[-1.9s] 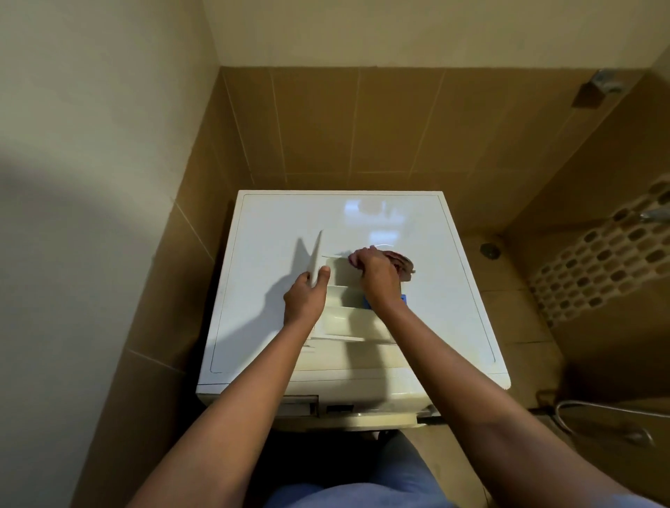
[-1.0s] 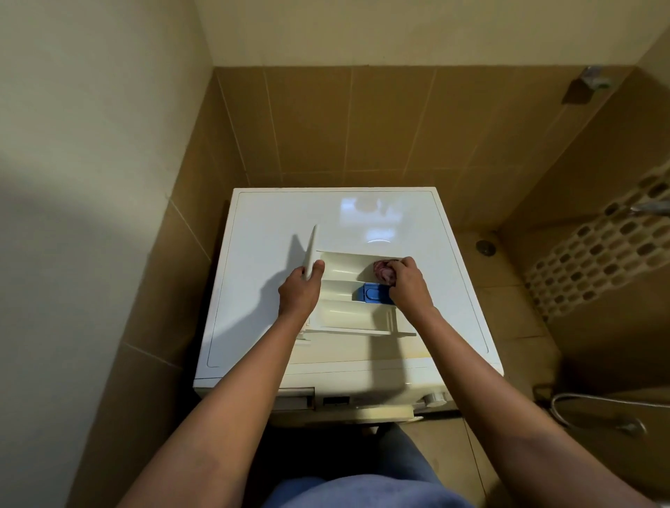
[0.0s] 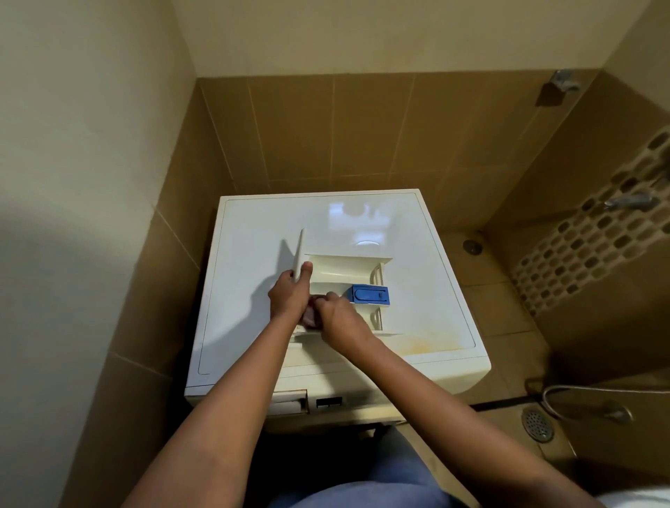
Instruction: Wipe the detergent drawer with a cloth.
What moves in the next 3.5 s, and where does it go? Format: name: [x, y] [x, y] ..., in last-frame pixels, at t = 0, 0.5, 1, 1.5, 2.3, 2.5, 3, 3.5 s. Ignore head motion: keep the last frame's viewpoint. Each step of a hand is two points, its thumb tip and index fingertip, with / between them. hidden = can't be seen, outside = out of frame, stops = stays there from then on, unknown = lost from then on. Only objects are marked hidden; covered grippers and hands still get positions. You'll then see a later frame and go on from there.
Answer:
white detergent drawer with blue insert: [341, 289] [341, 292] [338, 288] [333, 303] [322, 284] [318, 277] [319, 274] [311, 272]
red checkered cloth: [312, 313] [326, 314] [328, 318] [323, 248] [284, 258] [271, 284] [275, 300] [267, 294]
left hand: [305, 261]/[299, 275] [306, 262]/[300, 274] [305, 261]/[298, 272] [286, 255]/[281, 271] [264, 261]/[271, 273] [260, 264]/[279, 279] [255, 269]/[284, 286] [242, 272]/[265, 286]
right hand: [327, 316]/[317, 306] [340, 319]/[337, 315] [345, 320]/[330, 317] [314, 250]/[320, 246] [277, 248]/[281, 255] [268, 285]/[270, 283] [273, 297]/[270, 292] [261, 289]/[266, 290]

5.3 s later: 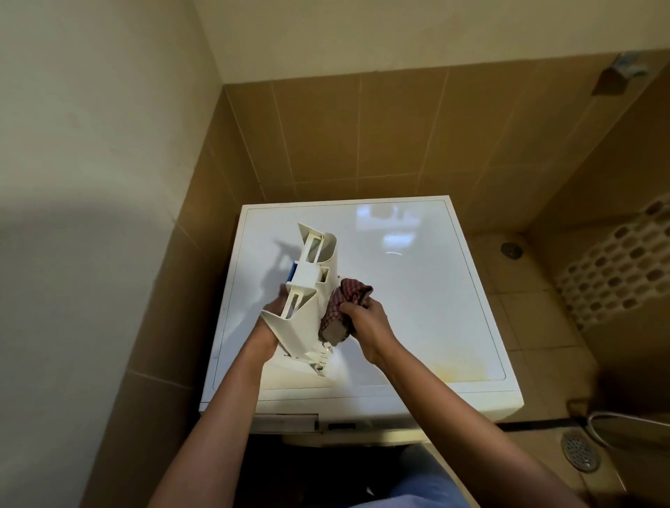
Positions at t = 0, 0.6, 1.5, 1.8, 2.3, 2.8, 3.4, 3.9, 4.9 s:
white detergent drawer with blue insert: [306, 299] [296, 309] [271, 305] [268, 302] [273, 303] [272, 302] [271, 301] [267, 298] [266, 291]
red checkered cloth: [342, 306] [322, 268] [289, 252] [296, 248] [308, 271] [301, 277] [302, 309] [295, 304] [277, 302]
left hand: [287, 300]/[300, 305] [293, 251]/[293, 253] [253, 247]/[264, 257] [248, 249]/[260, 254] [243, 250]/[256, 256] [241, 253]/[249, 252] [239, 255]/[249, 253] [227, 258]/[237, 255] [231, 258]/[245, 259]
right hand: [342, 312]/[338, 303] [314, 279]/[300, 278] [282, 273]/[289, 244] [284, 262]/[283, 244] [308, 288]/[306, 271] [303, 291]/[299, 285] [303, 325]/[295, 318] [309, 317]/[294, 303] [281, 323]/[280, 302]

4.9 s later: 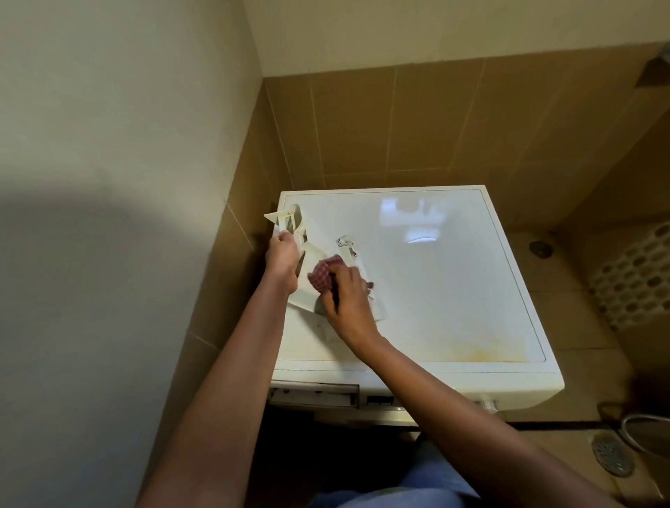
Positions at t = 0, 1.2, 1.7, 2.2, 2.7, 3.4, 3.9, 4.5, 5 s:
white detergent drawer with blue insert: [312, 267] [309, 271] [328, 277] [343, 277] [343, 278] [348, 282] [364, 282] stops
red checkered cloth: [327, 274] [337, 295] [346, 235] [375, 245] [381, 283] [402, 278] [407, 295] [411, 300] [419, 290]
left hand: [283, 234]/[292, 237] [299, 236]/[289, 241] [326, 228]/[317, 236] [342, 228]/[324, 233] [344, 229]/[326, 235] [356, 234]/[333, 234] [382, 239]/[353, 238] [395, 256]/[373, 245] [390, 254]/[368, 239]
right hand: [330, 294]/[329, 274] [335, 289]/[331, 290] [348, 249]/[349, 236] [379, 252]/[380, 248] [383, 296]/[380, 280] [408, 286]/[402, 275] [409, 311]/[403, 297] [406, 317]/[396, 296] [427, 303]/[414, 288]

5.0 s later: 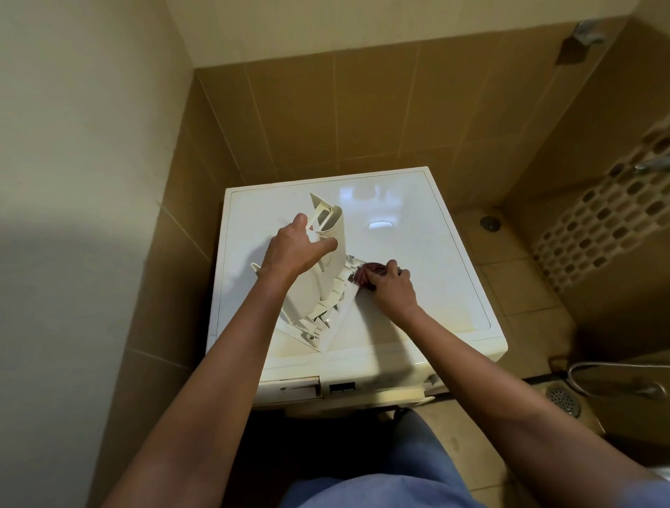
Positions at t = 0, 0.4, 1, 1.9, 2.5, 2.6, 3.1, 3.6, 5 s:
red checkered cloth: [371, 274] [369, 281] [373, 279] [372, 274] [379, 268] [378, 273] [375, 284] [361, 301] [358, 310]
left hand: [333, 242]/[311, 229] [339, 243]/[319, 234] [339, 244]/[319, 234] [332, 240]/[314, 228] [339, 247]/[322, 234] [339, 246]/[322, 236] [341, 244]/[321, 234] [342, 246]/[323, 236] [337, 237]/[314, 231]
right hand: [379, 286]/[366, 273] [373, 295]/[363, 283] [373, 295]/[359, 276] [378, 282]/[366, 269] [371, 283]/[366, 267] [370, 283]/[368, 268] [374, 296]/[371, 277] [359, 316]/[353, 292] [363, 328]/[348, 303]

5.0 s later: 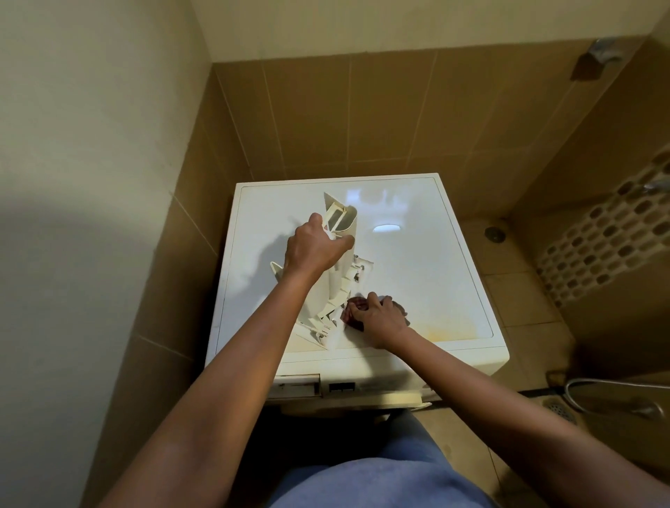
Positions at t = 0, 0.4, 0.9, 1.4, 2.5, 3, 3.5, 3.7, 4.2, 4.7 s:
red checkered cloth: [362, 311] [357, 317] [350, 334] [348, 340] [353, 327] [358, 321] [357, 316] [359, 314] [370, 303] [373, 295]
right hand: [366, 329]/[352, 304] [360, 338]/[344, 306] [351, 354]/[338, 330] [354, 355]/[334, 330] [355, 344]/[339, 318] [363, 340]/[344, 311] [355, 337]/[339, 309] [358, 331]/[340, 304] [367, 318]/[353, 295] [370, 309]/[360, 284]

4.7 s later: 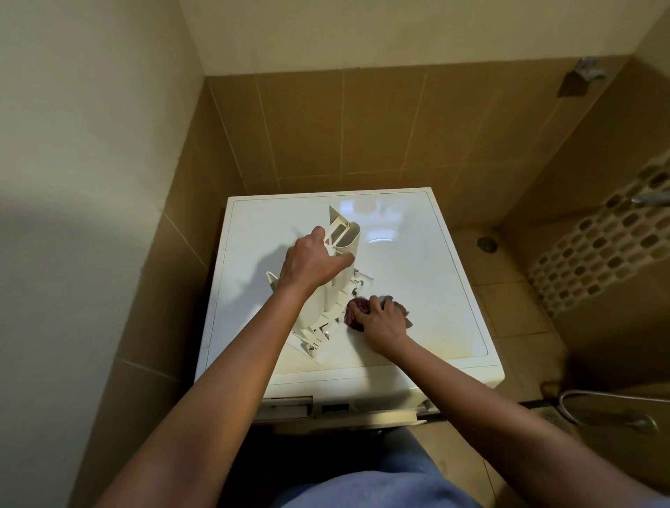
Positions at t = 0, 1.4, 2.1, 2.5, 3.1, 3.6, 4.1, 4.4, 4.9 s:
white detergent drawer with blue insert: [320, 288] [306, 275] [320, 259] [319, 260] [320, 258] [325, 279] [326, 285] stops
red checkered cloth: [366, 312] [365, 301] [337, 264] [330, 260] [332, 239] [345, 243] [363, 244] [385, 241] [344, 241]
left hand: [347, 254]/[327, 246] [324, 230]/[305, 233] [295, 212]/[299, 231] [278, 225]/[291, 228] [294, 216]/[304, 226] [310, 219]/[318, 234] [320, 223]/[324, 236] [324, 224]/[328, 240] [327, 235]/[334, 238]
right hand: [363, 327]/[353, 301] [374, 298]/[348, 275] [348, 278]/[333, 255] [346, 272]/[327, 241] [352, 248]/[323, 221] [363, 248]/[338, 230] [381, 246]/[359, 237] [392, 236]/[384, 219] [350, 243]/[346, 233]

